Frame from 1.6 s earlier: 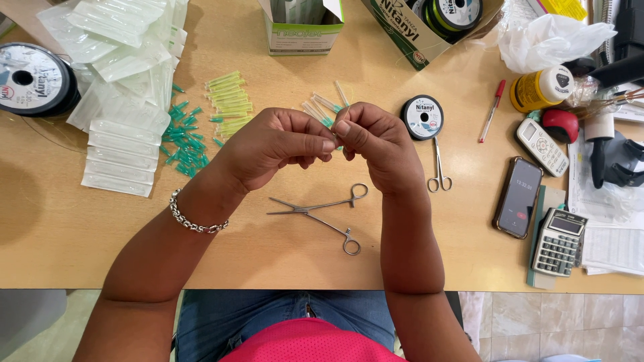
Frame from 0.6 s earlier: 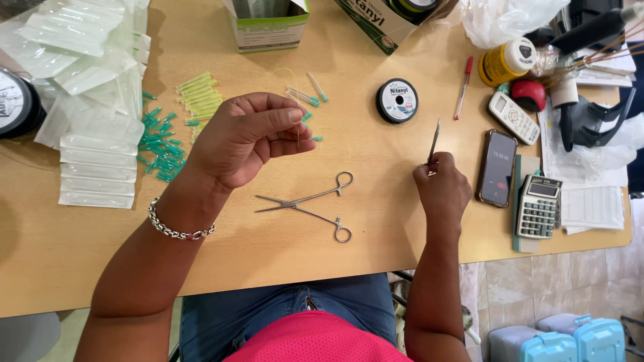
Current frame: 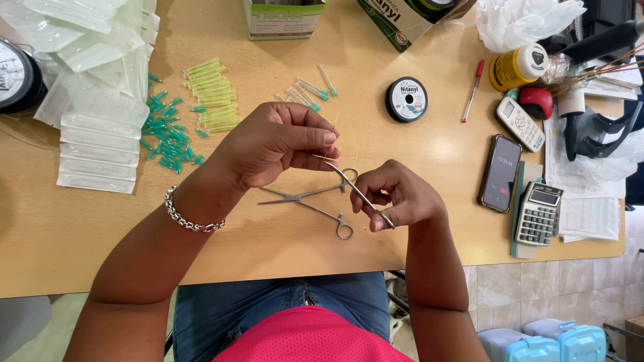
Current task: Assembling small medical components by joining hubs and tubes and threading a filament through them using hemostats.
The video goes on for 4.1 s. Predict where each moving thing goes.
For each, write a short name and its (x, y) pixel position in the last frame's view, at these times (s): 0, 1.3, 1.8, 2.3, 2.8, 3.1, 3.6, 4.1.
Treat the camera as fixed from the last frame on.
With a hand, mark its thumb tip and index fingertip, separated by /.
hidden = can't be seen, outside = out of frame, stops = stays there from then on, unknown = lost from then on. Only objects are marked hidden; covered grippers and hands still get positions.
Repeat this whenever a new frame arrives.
right hand: (372, 232)/(358, 211) (353, 127)/(342, 123) (331, 109)/(334, 116) (333, 107)/(336, 114) (332, 114)/(335, 119) (332, 113)/(335, 119) (334, 111)/(335, 117) (336, 110)/(335, 113)

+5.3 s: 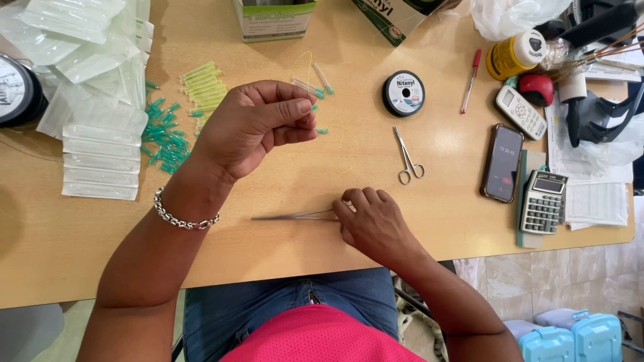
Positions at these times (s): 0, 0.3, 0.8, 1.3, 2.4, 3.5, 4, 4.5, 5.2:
long steel hemostat: (312, 216) (347, 159) (328, 140) (329, 142) (328, 140) (333, 142) stops
thin yellow filament with needle: (309, 88) (306, 83) (319, 100) (323, 109) (319, 105) (318, 106) (325, 119) (321, 114) (322, 113)
left hand: (309, 105)/(311, 100) (308, 98)/(309, 93) (315, 105)/(318, 101) (314, 113)/(320, 107) (307, 111)/(315, 110) (315, 111)/(318, 106) (318, 123)/(324, 119) (312, 122)/(320, 116) (311, 122)/(321, 115)
right hand: (347, 224)/(342, 209) (344, 246)/(330, 194) (385, 213)/(307, 192) (386, 213)/(315, 195) (348, 204)/(333, 206) (387, 209)/(313, 204) (394, 201)/(318, 207) (387, 202)/(328, 209) (385, 195)/(339, 209)

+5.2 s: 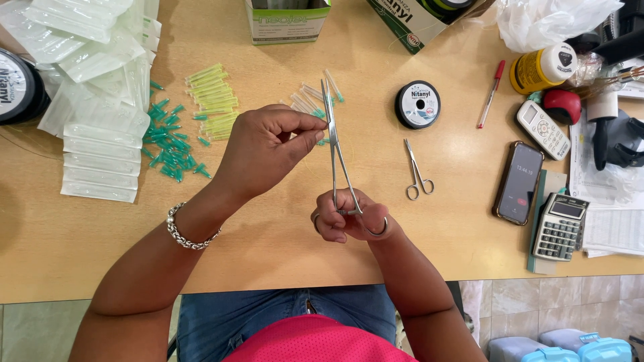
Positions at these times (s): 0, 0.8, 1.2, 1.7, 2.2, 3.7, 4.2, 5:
long steel hemostat: (335, 156) (335, 155) (339, 156) (358, 168) (356, 171) (350, 173) (361, 191) (399, 197)
thin yellow filament with needle: (328, 125) (327, 124) (329, 125) (319, 123) (317, 123) (314, 123) (292, 107) (325, 157)
left hand: (316, 134)/(327, 127) (316, 135)/(326, 126) (317, 137)/(326, 127) (312, 134)/(315, 123) (311, 134)/(313, 123) (304, 136)/(308, 121) (290, 117)/(297, 101) (320, 170)/(322, 162)
right hand: (389, 215)/(341, 223) (386, 216)/(343, 223) (400, 211)/(335, 223) (393, 236)/(380, 219) (384, 235)/(381, 218) (350, 239)/(363, 205) (386, 226)/(387, 195) (340, 145)/(331, 151)

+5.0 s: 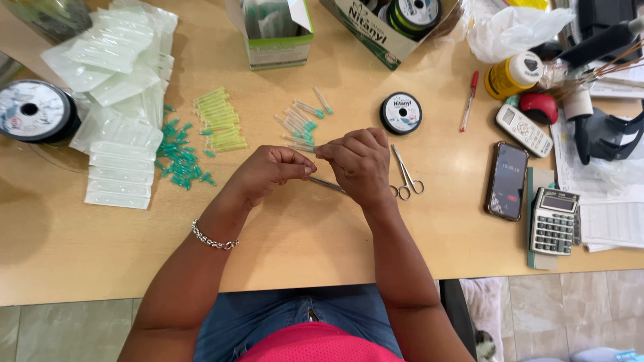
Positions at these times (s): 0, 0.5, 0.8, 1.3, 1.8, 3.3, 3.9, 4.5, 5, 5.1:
thin yellow filament with needle: (315, 159) (312, 157) (299, 148) (306, 154) (305, 159) (309, 149) (309, 146) (313, 147) (313, 163) (311, 164)
left hand: (311, 171)/(314, 165) (305, 168)/(311, 159) (293, 145)/(295, 130) (301, 155)/(304, 140) (299, 156)/(304, 139) (304, 155)/(306, 139) (308, 155)/(308, 144) (306, 154)/(314, 148) (313, 172)/(317, 161) (313, 176)/(316, 164)
right hand: (327, 146)/(319, 152) (320, 151)/(313, 152) (307, 159)/(304, 161) (314, 161)/(309, 161) (311, 169)/(307, 168) (314, 154)/(310, 155) (315, 153)/(312, 154) (315, 158)/(314, 156) (319, 164)/(316, 129) (314, 171)/(311, 135)

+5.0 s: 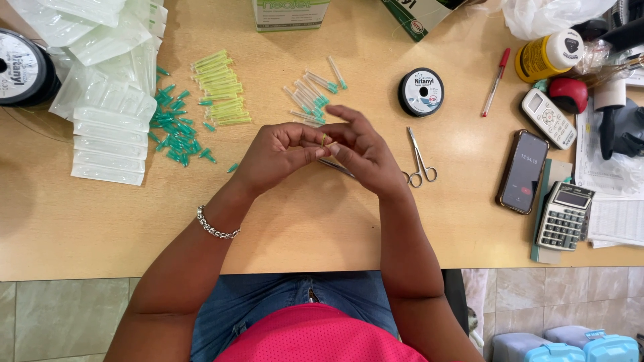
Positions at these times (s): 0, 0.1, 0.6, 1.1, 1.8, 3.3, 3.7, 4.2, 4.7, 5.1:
thin yellow filament with needle: (326, 144) (323, 145) (315, 159) (324, 134) (317, 144) (304, 143) (302, 141) (303, 141) (319, 131) (317, 131)
left hand: (326, 153)/(330, 141) (326, 158)/(329, 145) (313, 167)/(317, 141) (318, 141)/(320, 134) (320, 144)/(318, 144) (306, 148)/(303, 147) (304, 145)/(301, 144) (302, 146)/(300, 143) (251, 120)/(250, 115) (283, 133)/(280, 133)
right hand: (333, 145)/(332, 106) (327, 153)/(326, 111) (318, 159)/(317, 153) (328, 135)/(328, 135) (308, 148)/(308, 127) (306, 149)/(303, 136) (302, 149)/(303, 130) (306, 142)/(304, 132) (326, 132)/(322, 131) (324, 130)/(322, 130)

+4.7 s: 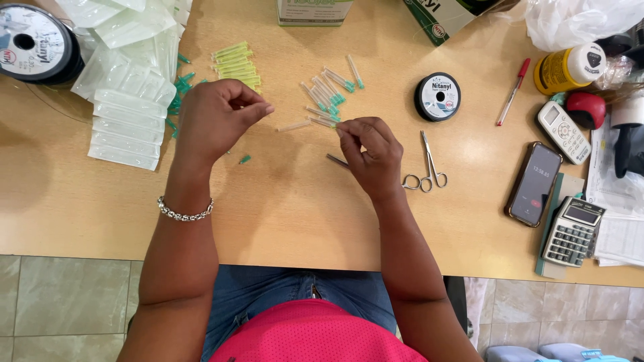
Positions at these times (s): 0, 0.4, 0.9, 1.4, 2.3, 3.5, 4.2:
thin yellow filament with needle: (335, 126) (333, 126) (332, 130) (327, 129) (339, 132) (367, 124) (354, 123)
clear plastic needle cap: (294, 127) (298, 126) (321, 127) (321, 129) (327, 132) (348, 131) (343, 130)
left hand: (269, 111)/(267, 106) (298, 127)/(295, 126) (315, 127)/(317, 127) (319, 129)/(320, 128) (320, 135)/(326, 128) (333, 351)/(318, 347) (343, 132)/(346, 122)
right hand: (342, 128)/(339, 126) (340, 125)/(338, 126) (340, 127)/(337, 126) (334, 129)/(330, 126) (331, 145)/(343, 108) (354, 131)/(374, 104) (346, 135)/(357, 107)

